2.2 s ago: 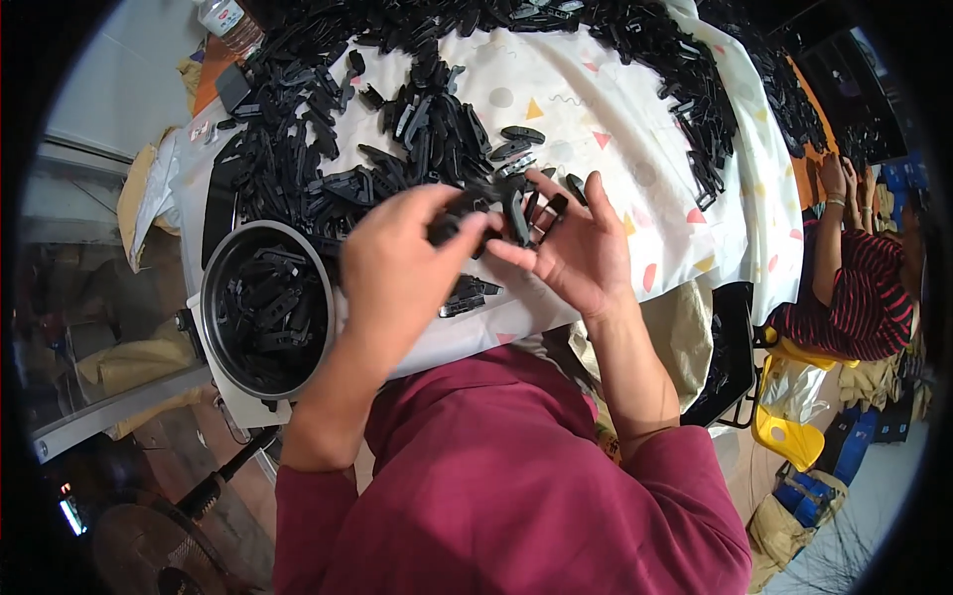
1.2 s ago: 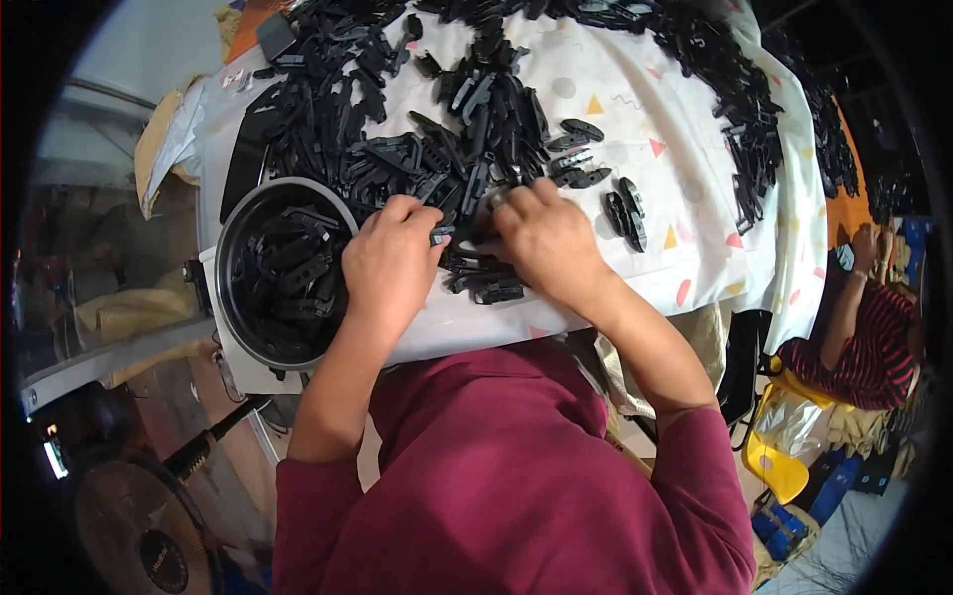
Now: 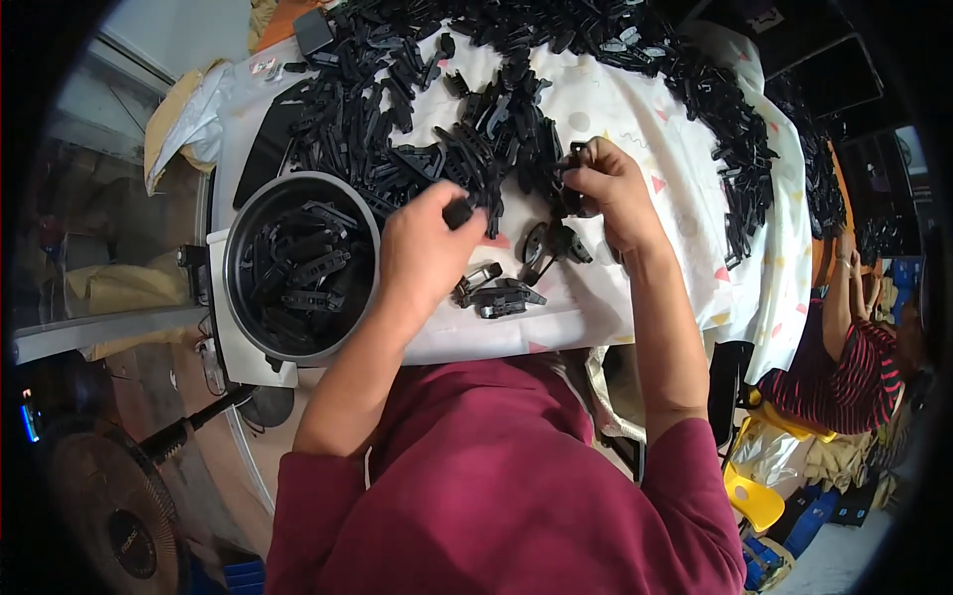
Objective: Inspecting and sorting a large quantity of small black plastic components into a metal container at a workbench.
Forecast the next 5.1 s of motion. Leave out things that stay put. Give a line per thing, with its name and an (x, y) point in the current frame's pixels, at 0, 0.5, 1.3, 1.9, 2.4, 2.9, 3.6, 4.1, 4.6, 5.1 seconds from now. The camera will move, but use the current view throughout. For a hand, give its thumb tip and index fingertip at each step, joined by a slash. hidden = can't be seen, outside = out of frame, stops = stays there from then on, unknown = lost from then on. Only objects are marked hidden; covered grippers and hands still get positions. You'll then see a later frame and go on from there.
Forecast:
handful of black plastic parts: (459, 211) (612, 148) hidden hidden hidden hidden hidden hidden hidden hidden
handful of black plastic parts: (575, 176) (625, 178) hidden hidden hidden hidden hidden hidden hidden hidden
black plastic frame: (479, 278) (479, 278) (491, 250) (695, 165) hidden hidden hidden hidden hidden hidden
bunch of long black plastic parts: hidden hidden hidden hidden hidden (462, 250) (476, 255) (467, 312) hidden hidden
oval black plastic cover: hidden hidden hidden hidden (524, 295) (517, 291) (518, 297) (495, 301) hidden hidden
black plastic clip: hidden hidden hidden hidden hidden hidden hidden hidden (509, 285) (488, 306)
left hand: (479, 214)/(464, 207) (612, 176)/(607, 149) (474, 273)/(472, 260) (568, 201)/(554, 184) (480, 309)/(475, 294) (491, 284)/(476, 247) (525, 271)/(512, 269) (474, 331)/(472, 284) (416, 309)/(400, 311) (465, 311)/(456, 295)
right hand: (566, 184)/(575, 177) (629, 157)/(622, 156) (555, 266)/(548, 246) (697, 172)/(683, 167) (517, 207)/(524, 194) (560, 284)/(563, 264) (532, 304)/(539, 296) (501, 324)/(517, 279) (521, 304)/(529, 292) (516, 321)/(505, 294)

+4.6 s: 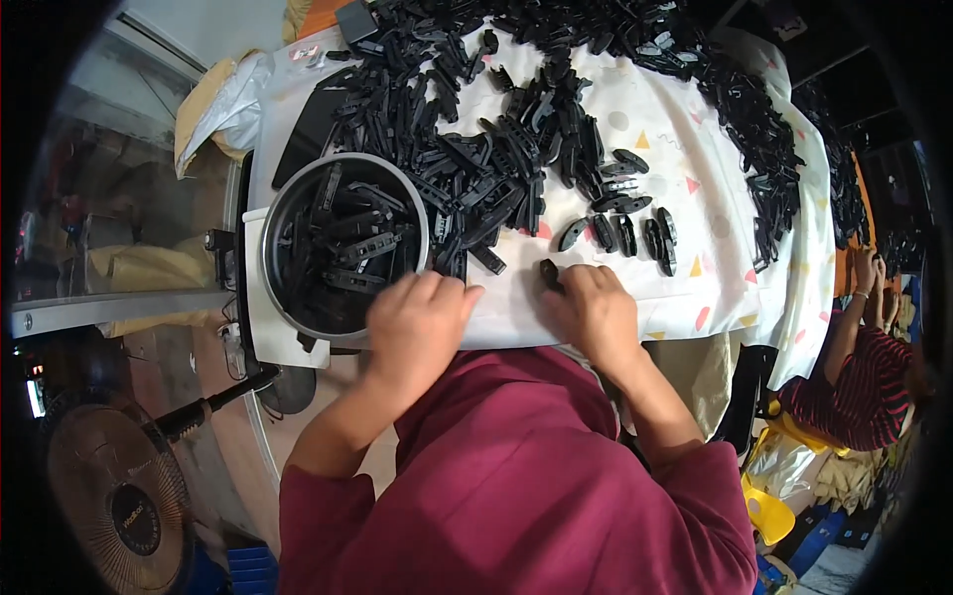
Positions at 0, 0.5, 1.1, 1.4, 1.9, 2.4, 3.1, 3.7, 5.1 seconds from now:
black plastic clip: (551, 274) (534, 289) (511, 305) hidden hidden hidden hidden hidden hidden
oval black plastic cover: (572, 234) (572, 234) (572, 234) (566, 230) (590, 245) (577, 280) (544, 303) hidden hidden
bunch of long black plastic parts: hidden hidden hidden hidden hidden (530, 257) (519, 305) hidden hidden
left hand: (460, 290)/(445, 291) (511, 293)/(504, 276) (503, 320)/(495, 283) (489, 281)/(501, 257) (507, 234)/(487, 225) (570, 224)/(557, 238) (525, 331)/(534, 284) (431, 269)/(425, 251) (517, 292)/(497, 258)
right hand: (561, 294)/(570, 282) (561, 305)/(551, 279) (523, 327)/(533, 292) (590, 237)/(584, 216) (588, 259)/(593, 235) (595, 285)/(592, 269) (544, 321)/(555, 277) (612, 135)/(624, 107) (624, 137)/(610, 113)

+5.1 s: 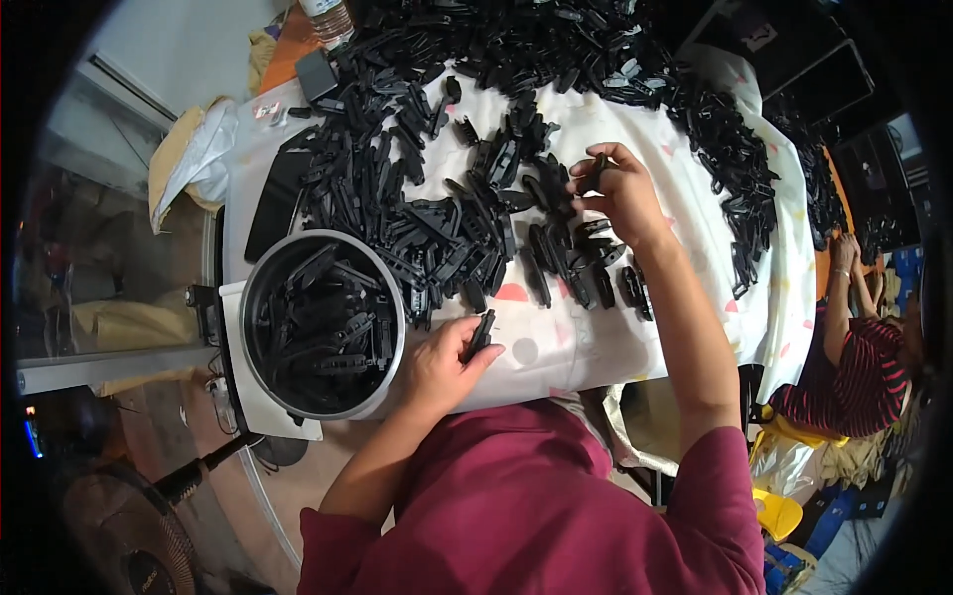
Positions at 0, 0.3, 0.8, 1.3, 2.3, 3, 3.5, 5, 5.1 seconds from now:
long black plastic part: (479, 335) (475, 331) (473, 327) (476, 325) (527, 348) hidden hidden hidden hidden
bunch of long black plastic parts: hidden hidden hidden hidden hidden hidden (500, 288) (480, 344) (475, 346)
left hand: (498, 351)/(475, 320) (488, 346)/(470, 317) (489, 348)/(466, 318) (488, 344)/(465, 314) (535, 340)/(517, 320) (530, 283)/(542, 273) (521, 278)/(518, 272) (482, 358)/(479, 322) (479, 363)/(478, 325)
right hand: (595, 182)/(580, 157) (538, 187)/(537, 176) (553, 184)/(557, 186) (763, 159)/(766, 156) (549, 362)/(549, 345) (599, 238)/(593, 225) (598, 239)/(596, 231) (507, 364)/(518, 325) (507, 368)/(518, 325)

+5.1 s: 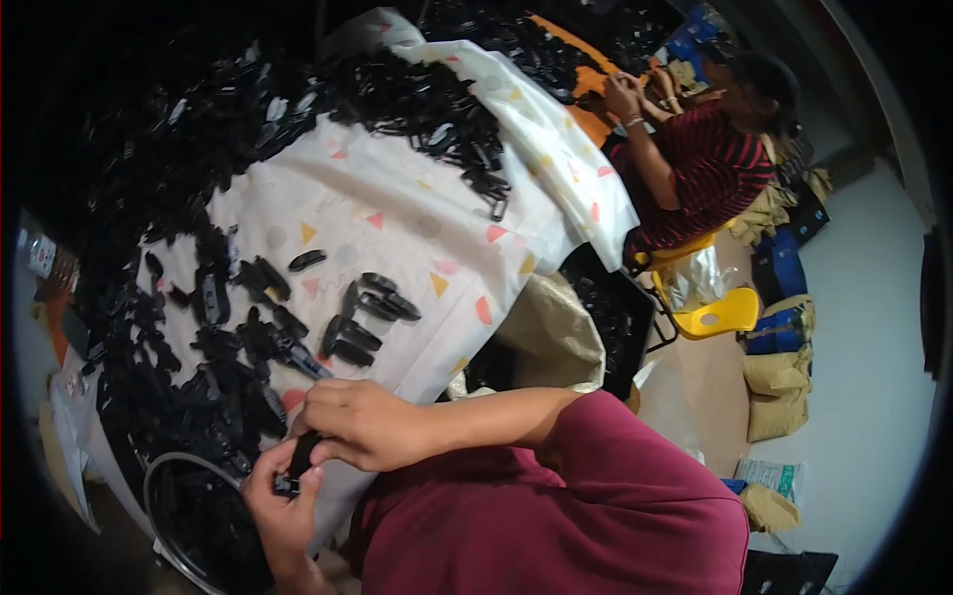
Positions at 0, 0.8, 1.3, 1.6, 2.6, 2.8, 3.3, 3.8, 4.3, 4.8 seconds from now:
bunch of long black plastic parts: hidden hidden (273, 420) (274, 408) (315, 439) (344, 469) hidden hidden hidden hidden
oval black plastic cover: hidden hidden (319, 289) (352, 366) (335, 401) (352, 446) hidden hidden hidden hidden
left hand: (318, 468)/(292, 442) (322, 373)/(324, 362) (271, 399)/(274, 395) (283, 395)/(282, 373) (348, 446)/(310, 421) (362, 482)/(327, 460) (231, 500)/(173, 486) (232, 463)/(194, 453) (278, 361)/(280, 362) (320, 427)/(313, 428)
right hand: (330, 461)/(304, 427) (312, 291)/(309, 283) (337, 299)/(328, 289) (365, 345)/(348, 341) (350, 434)/(324, 383) (360, 433)/(347, 404) (320, 315)/(305, 300) (384, 170)/(382, 148) (301, 293)/(286, 290) (352, 174)/(331, 154)

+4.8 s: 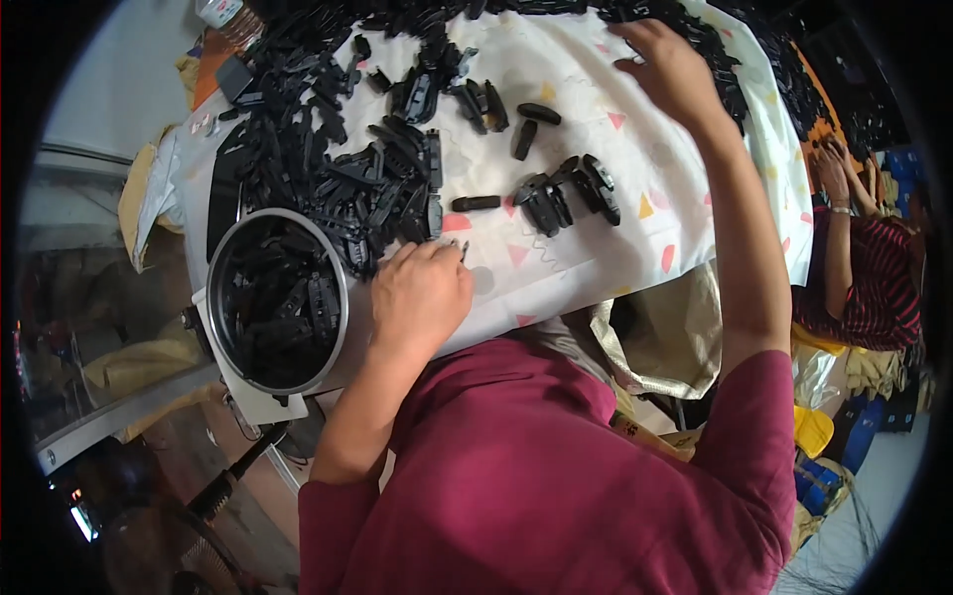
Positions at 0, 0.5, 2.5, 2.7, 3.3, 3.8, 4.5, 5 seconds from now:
long black plastic part: hidden (459, 247) (487, 226) (471, 242) (449, 315) (435, 271) hidden hidden
oval black plastic cover: hidden (525, 198) (495, 239) (482, 255) (461, 312) (450, 285) hidden hidden
black plastic clip: hidden hidden hidden hidden hidden hidden (401, 237) (436, 249)
left hand: (458, 267)/(448, 265) (441, 248)/(444, 221) (447, 252)/(469, 196) (477, 282)/(461, 213) (466, 331)/(441, 292) (436, 289)/(434, 250) (409, 238)/(389, 230) (432, 274)/(421, 258)
right hand: (613, 69)/(601, 41) (532, 199)/(513, 160) (512, 246)/(525, 223) (486, 272)/(508, 255) (470, 318)/(482, 275) (453, 314)/(459, 265) (471, 108)/(451, 89) (446, 213)/(428, 201)

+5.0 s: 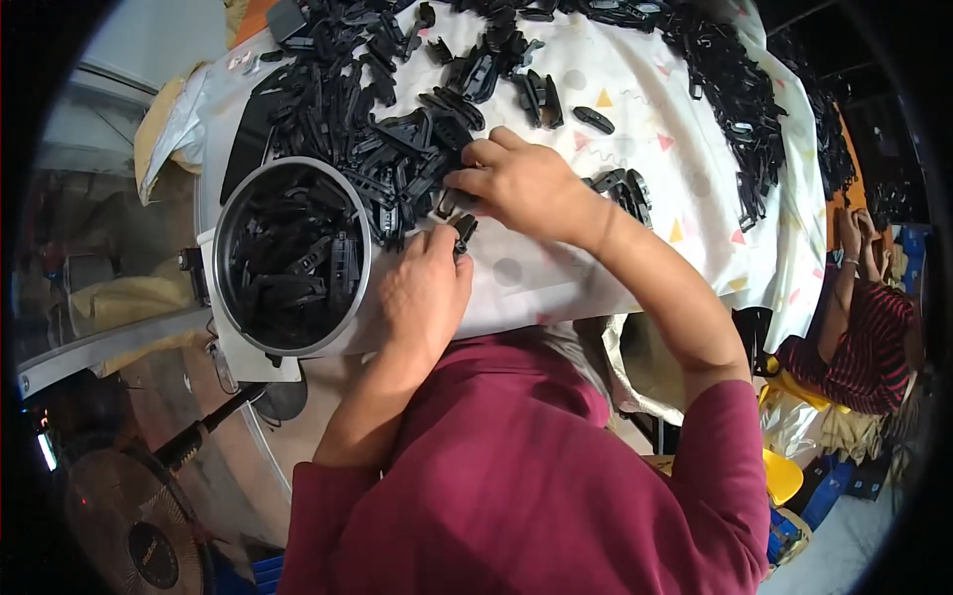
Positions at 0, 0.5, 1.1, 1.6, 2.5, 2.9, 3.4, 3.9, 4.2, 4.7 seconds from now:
black plastic clip: (463, 232) (496, 235) (485, 205) hidden hidden hidden hidden hidden hidden hidden
handful of black plastic parts: hidden hidden hidden hidden (494, 215) (516, 204) (526, 188) (538, 167) (526, 209) (525, 225)
oval black plastic cover: hidden hidden hidden hidden (518, 125) (551, 151) (603, 118) (605, 223) (561, 240) (564, 256)
left hand: (455, 257)/(446, 239) (490, 263)/(481, 242) (493, 214)/(478, 187) (488, 234)/(491, 211) (486, 266)/(489, 248) (503, 238)/(506, 224) (498, 108)/(506, 105) (578, 157)/(563, 159) (582, 208)/(563, 208) (583, 216)/(564, 227)
right hand: (482, 198)/(466, 182) (515, 210)/(499, 177) (680, 167)/(688, 132) (585, 254)/(594, 228) (504, 132)/(495, 113) (556, 152)/(554, 140) (592, 126)/(584, 112) (613, 237)/(609, 200) (578, 249)/(594, 224) (581, 269)/(592, 248)

